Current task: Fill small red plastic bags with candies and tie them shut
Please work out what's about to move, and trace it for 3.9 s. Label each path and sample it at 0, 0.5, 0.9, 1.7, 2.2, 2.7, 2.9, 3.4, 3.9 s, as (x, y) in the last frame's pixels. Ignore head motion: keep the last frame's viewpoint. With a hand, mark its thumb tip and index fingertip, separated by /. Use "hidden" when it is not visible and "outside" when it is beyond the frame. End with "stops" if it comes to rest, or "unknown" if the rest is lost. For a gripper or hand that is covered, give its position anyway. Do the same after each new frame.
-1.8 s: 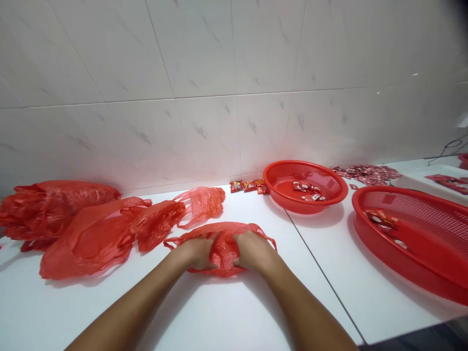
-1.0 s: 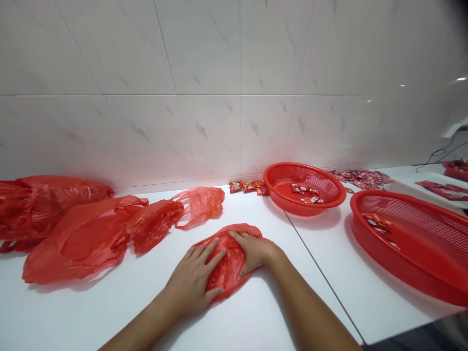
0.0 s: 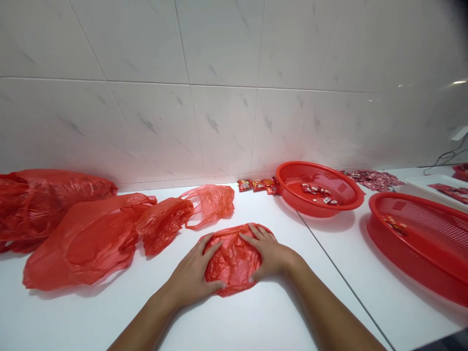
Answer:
small red plastic bag: (233, 259) (236, 253) (236, 253) (236, 254) (236, 258) (233, 256) (232, 257) (235, 255) (234, 248)
small round red basket: (319, 188) (317, 187) (319, 185) (257, 182) (243, 179) (228, 187) (221, 188) (222, 186) (308, 161)
portion of wrapped candies: (319, 193) (319, 193) (323, 191) (272, 197) (262, 196) (240, 221) (237, 227) (247, 239) (247, 239)
left hand: (217, 284)/(221, 242) (215, 276)/(218, 241) (214, 273)/(218, 240) (215, 274)/(218, 241) (217, 265)/(216, 240) (216, 257)/(214, 239) (215, 256)/(214, 237) (215, 257)/(214, 230) (215, 255)/(212, 229)
right hand: (256, 284)/(241, 234) (326, 201)/(311, 208) (319, 204)/(315, 203) (277, 215)/(274, 214) (267, 225)/(274, 230) (262, 229)/(267, 240) (262, 229)/(264, 237) (266, 225)/(268, 235) (293, 205)/(287, 212)

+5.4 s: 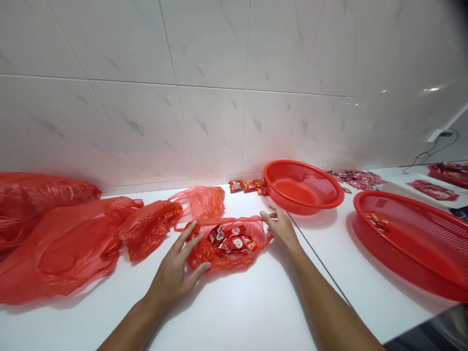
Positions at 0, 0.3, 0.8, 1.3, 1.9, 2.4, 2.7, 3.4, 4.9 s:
small red plastic bag: (227, 247) (225, 247) (225, 248) (225, 249) (225, 249) (221, 252) (214, 251) (232, 233) (232, 257)
portion of wrapped candies: (231, 239) (231, 239) (231, 239) (231, 241) (231, 243) (220, 248) (200, 247) hidden hidden
left hand: (204, 260)/(204, 234) (196, 252)/(196, 234) (194, 242)/(187, 246) (195, 243)/(187, 247) (196, 243)/(193, 246) (199, 245)/(182, 259) (196, 246)/(190, 251) (143, 201)/(150, 190) (223, 203)/(219, 213)
right hand: (262, 213)/(267, 206) (258, 216)/(263, 215) (259, 217)/(269, 226) (262, 215)/(276, 224) (261, 217)/(267, 226) (244, 224)/(254, 233) (242, 210)/(253, 224) (275, 165)/(269, 171) (223, 191)/(224, 219)

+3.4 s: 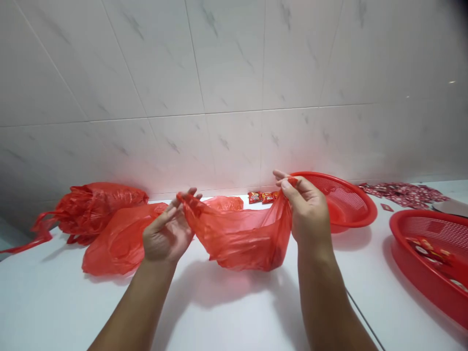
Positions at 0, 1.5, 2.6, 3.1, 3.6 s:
small red plastic bag: (241, 240) (240, 260) (236, 264) (223, 262) (238, 245)
left hand: (178, 208)/(183, 200) (235, 213)/(232, 221) (240, 216)/(248, 205) (225, 227)/(228, 235) (211, 221)/(208, 232)
right hand: (280, 182)/(275, 187) (235, 203)/(236, 227) (248, 212)/(233, 220) (241, 228)/(232, 231) (265, 213)/(270, 235)

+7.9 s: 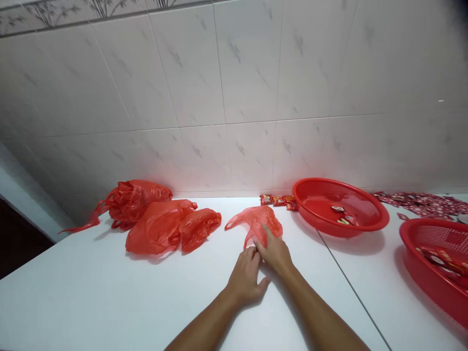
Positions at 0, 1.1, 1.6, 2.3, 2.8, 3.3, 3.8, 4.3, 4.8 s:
pale red plastic bag: (259, 224) (253, 229) (251, 242) (261, 257) (261, 266) (259, 267) (254, 259) (259, 262) (266, 265)
left hand: (270, 281)/(268, 254) (236, 238)/(236, 244) (242, 256)/(234, 238) (251, 267)/(249, 243) (252, 257)/(260, 245) (258, 267)/(253, 247) (256, 268)/(257, 244) (249, 261)/(252, 245) (249, 266)/(255, 250)
right hand: (259, 242)/(264, 226) (279, 227)/(279, 220) (251, 270)/(236, 259) (263, 258)/(267, 248) (259, 270)/(261, 242) (260, 269)/(260, 255) (259, 262)/(257, 236) (265, 240)/(266, 225) unknown

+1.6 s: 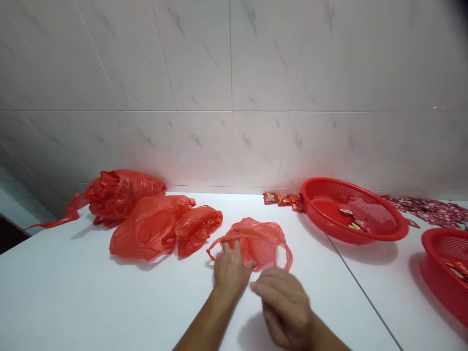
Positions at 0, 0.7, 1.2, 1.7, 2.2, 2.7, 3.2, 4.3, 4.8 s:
pale red plastic bag: (254, 243) (264, 260) (266, 271) (263, 271) (258, 262) (264, 267) (271, 270) (257, 259) (259, 260)
small round red basket: (353, 211) (353, 211) (353, 211) (353, 211) (353, 211) (353, 211) hidden (287, 187) (290, 178)
portion of red and gold wrapped candies: (352, 219) (352, 219) (352, 219) (352, 219) (352, 219) (352, 219) (352, 219) (296, 201) (300, 200)
left hand: (245, 260)/(237, 240) (258, 275)/(254, 247) (259, 264)/(268, 250) (265, 274)/(258, 250) (263, 276)/(263, 247) (255, 267)/(257, 249) (255, 273)/(261, 255) (244, 255)/(246, 246) (248, 258)/(248, 247)
right hand: (266, 287)/(249, 276) (270, 263)/(273, 251) (266, 278)/(267, 245) (269, 278)/(267, 261) (267, 271)/(263, 239) (276, 245)/(275, 227) unknown

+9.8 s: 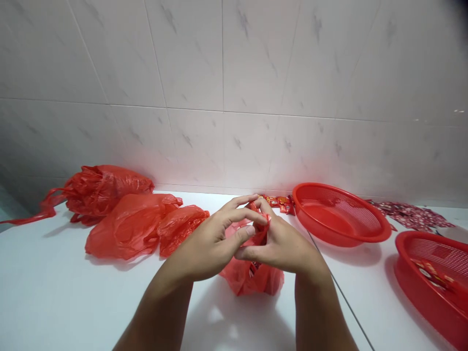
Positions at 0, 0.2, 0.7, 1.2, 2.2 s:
pale red plastic bag: (252, 271) (253, 272) (250, 242) (250, 248) (252, 252)
portion of red and gold wrapped candies: (254, 268) (253, 264) (250, 257) (261, 261) hidden
left hand: (251, 228)/(267, 228) (251, 221)/(265, 211) (220, 183)/(212, 173) (240, 199)/(242, 194) (256, 231)/(260, 211)
right hand: (236, 253)/(242, 219) (239, 240)/(239, 214) (290, 200)/(289, 182) (248, 222)/(254, 196) (257, 199)/(249, 219)

